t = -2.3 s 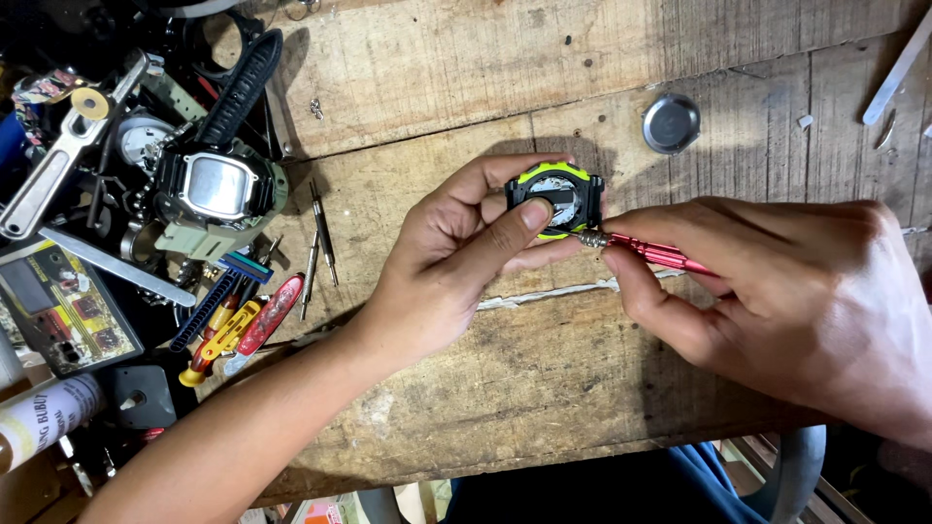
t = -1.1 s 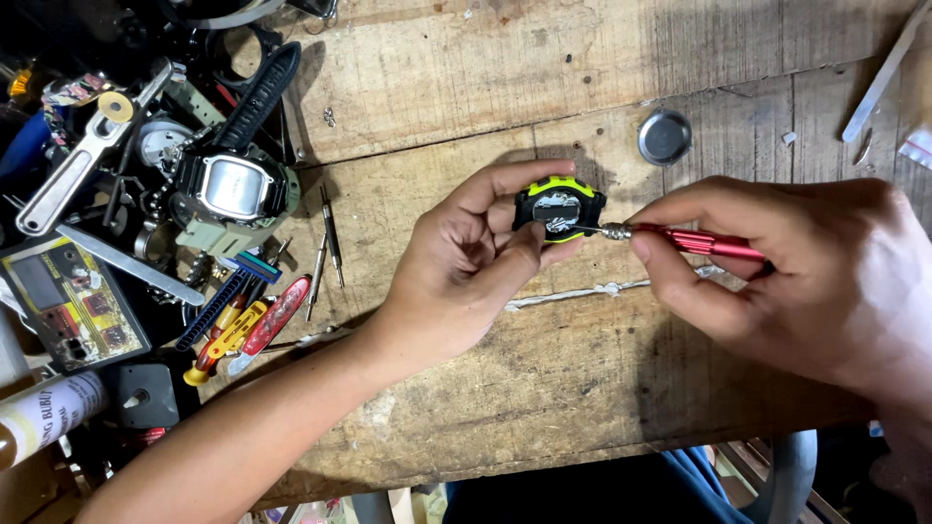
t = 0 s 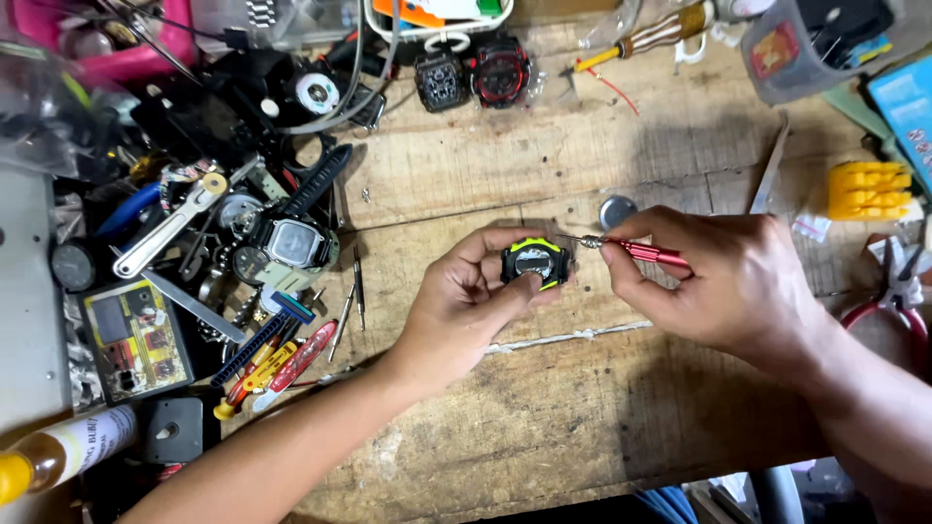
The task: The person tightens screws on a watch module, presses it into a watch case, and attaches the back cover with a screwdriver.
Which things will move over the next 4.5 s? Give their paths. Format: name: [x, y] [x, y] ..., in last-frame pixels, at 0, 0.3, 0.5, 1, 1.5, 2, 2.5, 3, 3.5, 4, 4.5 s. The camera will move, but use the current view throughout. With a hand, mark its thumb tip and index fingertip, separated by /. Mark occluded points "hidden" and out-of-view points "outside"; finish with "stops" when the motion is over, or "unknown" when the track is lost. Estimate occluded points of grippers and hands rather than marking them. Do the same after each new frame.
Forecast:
black and neon green watch case: [534, 263] [531, 263] [531, 263] [533, 263] [535, 264] [536, 264] [538, 265] [537, 264] [532, 258] [528, 256] [513, 245]
red precision screwdriver: [635, 250] [629, 254] [629, 253] [639, 249] [638, 245] [638, 241] [643, 237] [649, 239] [654, 206] [708, 158] [695, 159]
left hand: [540, 282]/[547, 237] [538, 280]/[545, 235] [538, 283]/[546, 237] [541, 283]/[550, 237] [542, 284]/[549, 236] [543, 283]/[551, 235] [546, 285]/[554, 237] [547, 283]/[555, 236] [541, 278]/[545, 224] [536, 272]/[545, 222] [514, 261]/[524, 218]
right hand: [615, 247]/[621, 242] [608, 241]/[620, 236] [607, 240]/[620, 239] [618, 231]/[634, 236] [616, 230]/[632, 233] [618, 225]/[634, 231] [620, 223]/[639, 228] [625, 222]/[646, 230] [637, 198]/[644, 195] [695, 155]/[712, 144] [650, 193]/[661, 168]

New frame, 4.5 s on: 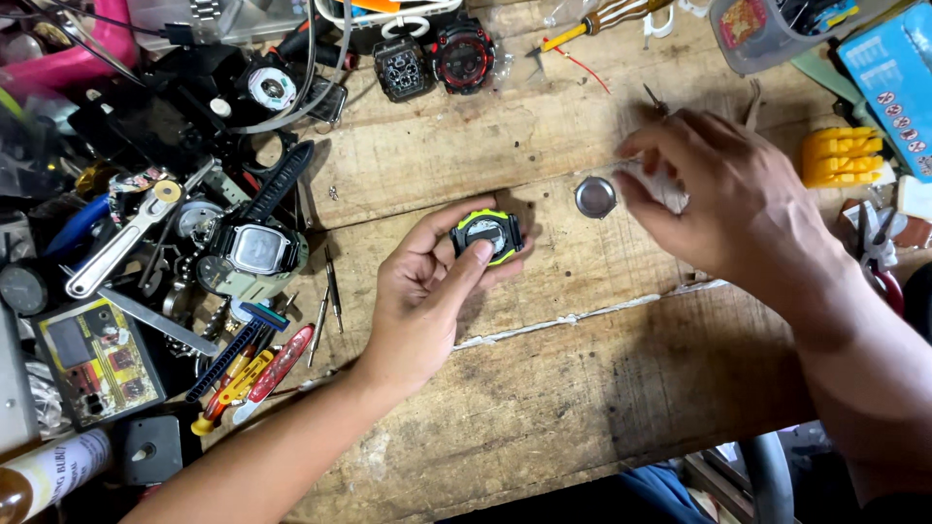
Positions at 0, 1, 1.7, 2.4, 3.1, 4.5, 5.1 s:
black and neon green watch case: [485, 237] [495, 249] [498, 244] [511, 245] [508, 248] [503, 246] [484, 230]
round metal watch back cover: [594, 196] [583, 184] [549, 235] [515, 247] [508, 250] [503, 249] [485, 233]
left hand: [487, 254]/[495, 209] [495, 260]/[499, 219] [499, 258]/[506, 215] [494, 270]/[516, 215] [511, 267]/[522, 217] [512, 266]/[524, 221] [488, 246]/[489, 200]
right hand: [624, 175]/[633, 148] [591, 196]/[585, 160] [546, 260]/[545, 207] [524, 278]/[514, 216] [521, 272]/[517, 226] [521, 282]/[517, 236] [569, 235]/[572, 227]

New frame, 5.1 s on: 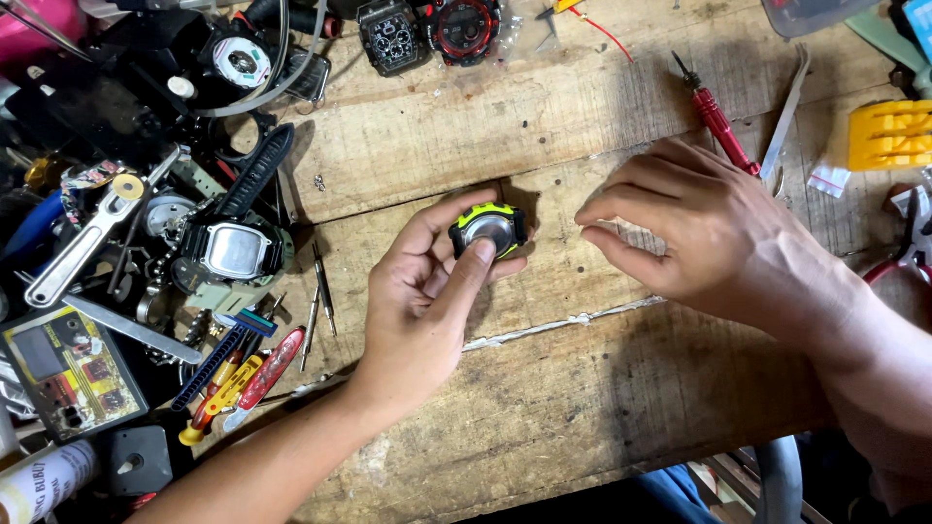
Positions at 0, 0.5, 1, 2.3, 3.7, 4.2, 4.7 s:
black and neon green watch case: [488, 231] [496, 237] [503, 241] [516, 248] stops
round metal watch back cover: [489, 234] [496, 238] [504, 244] [516, 250] [514, 250] [516, 250] [520, 255]
left hand: [493, 250]/[493, 195] [499, 257]/[503, 202] [507, 261]/[509, 204] [520, 271]/[525, 208] [515, 268]/[522, 206] [520, 272]/[525, 210] [521, 280]/[530, 217]
right hand: [584, 232]/[587, 224] [570, 227]/[582, 223] [548, 237]/[552, 224] [549, 246]/[551, 235] [558, 234]/[554, 228] [553, 239]/[552, 232] [557, 244]/[550, 220]

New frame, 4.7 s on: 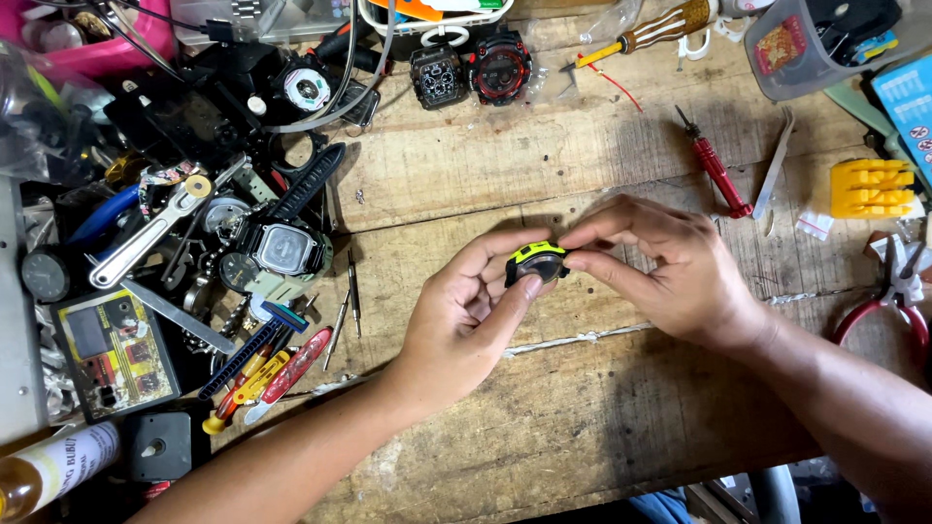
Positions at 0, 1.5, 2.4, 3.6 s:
black and neon green watch case: [536, 263] [522, 255] [512, 251] [517, 257]
red precision screwdriver: [714, 164] [714, 164] [616, 275] [601, 282]
round metal watch back cover: [539, 268] [521, 258] [513, 255] [522, 261]
left hand: [539, 290]/[549, 235] [527, 276]/[529, 233] [520, 269]/[520, 227] [519, 280]/[522, 233]
right hand: [571, 261]/[566, 240] [671, 179]/[681, 159] [600, 289]/[594, 251] [580, 298]/[581, 252]

